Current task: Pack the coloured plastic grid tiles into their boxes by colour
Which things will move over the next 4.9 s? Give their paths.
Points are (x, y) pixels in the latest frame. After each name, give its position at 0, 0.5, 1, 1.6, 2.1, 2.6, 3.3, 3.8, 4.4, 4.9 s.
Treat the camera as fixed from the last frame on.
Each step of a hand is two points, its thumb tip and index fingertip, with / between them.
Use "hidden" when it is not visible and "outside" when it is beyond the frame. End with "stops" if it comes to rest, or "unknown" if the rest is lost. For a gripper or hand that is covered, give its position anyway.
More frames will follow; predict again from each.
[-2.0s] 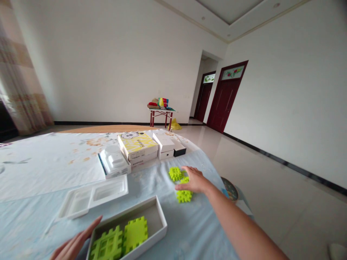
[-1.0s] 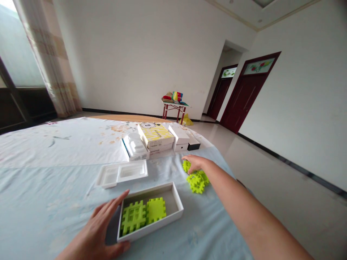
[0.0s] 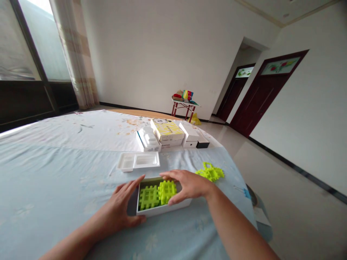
green window grid tile stack: (167, 191) (165, 191) (149, 194) stops
bunch of small green tiles: (214, 170) (214, 170) (214, 170) (214, 170) (214, 170) (218, 170) (224, 168) (225, 168) (223, 168) (219, 165)
left hand: (137, 213)/(143, 176) (137, 213)/(143, 176) (138, 214)/(143, 177) (138, 211)/(143, 177) (138, 206)/(142, 176) stops
right hand: (171, 206)/(159, 175) (172, 205)/(164, 180) (152, 209)/(148, 182) (162, 198)/(154, 179) (215, 164)/(212, 158) (223, 178)/(216, 167) (225, 177)/(224, 166) (230, 176)/(222, 161) (222, 174)/(218, 162) (217, 171)/(213, 160)

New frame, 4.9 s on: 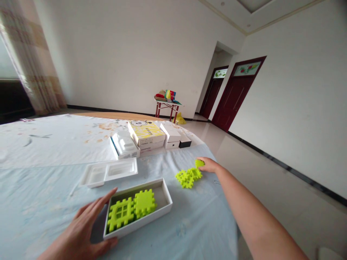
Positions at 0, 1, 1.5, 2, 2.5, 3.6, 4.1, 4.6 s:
bunch of small green tiles: (200, 164) (194, 172) (194, 170) (194, 170) (196, 170) (193, 171) (194, 168) (162, 166)
right hand: (200, 169)/(195, 159) (199, 182)/(188, 167) (195, 179)/(190, 163) (194, 180)/(190, 164) (195, 176)/(191, 162) (196, 178)/(189, 163) (195, 174)/(190, 160) (165, 173)/(161, 157)

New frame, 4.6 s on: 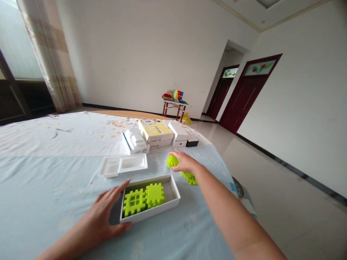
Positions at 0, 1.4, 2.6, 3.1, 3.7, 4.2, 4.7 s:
bunch of small green tiles: (172, 161) (168, 164) (135, 184) (133, 182) (142, 174) (138, 186) (143, 181)
left hand: (124, 218)/(129, 181) (123, 223)/(128, 182) (126, 210)/(128, 185) (125, 198)/(127, 185) (126, 191)/(129, 185) (127, 194)/(128, 185) (126, 195)/(131, 183)
right hand: (173, 170)/(169, 154) (169, 170)/(167, 155) (141, 193)/(139, 183) (136, 195)/(139, 183) (144, 172)/(142, 169) (142, 187)/(142, 182) (149, 181)/(145, 179)

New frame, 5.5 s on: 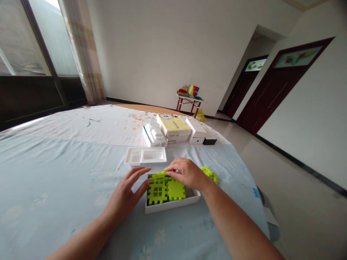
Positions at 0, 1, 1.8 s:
small green toothed tile: (207, 173) (186, 162) (197, 151)
right hand: (167, 174)/(163, 173) (187, 169)/(185, 160) (203, 151)/(200, 145)

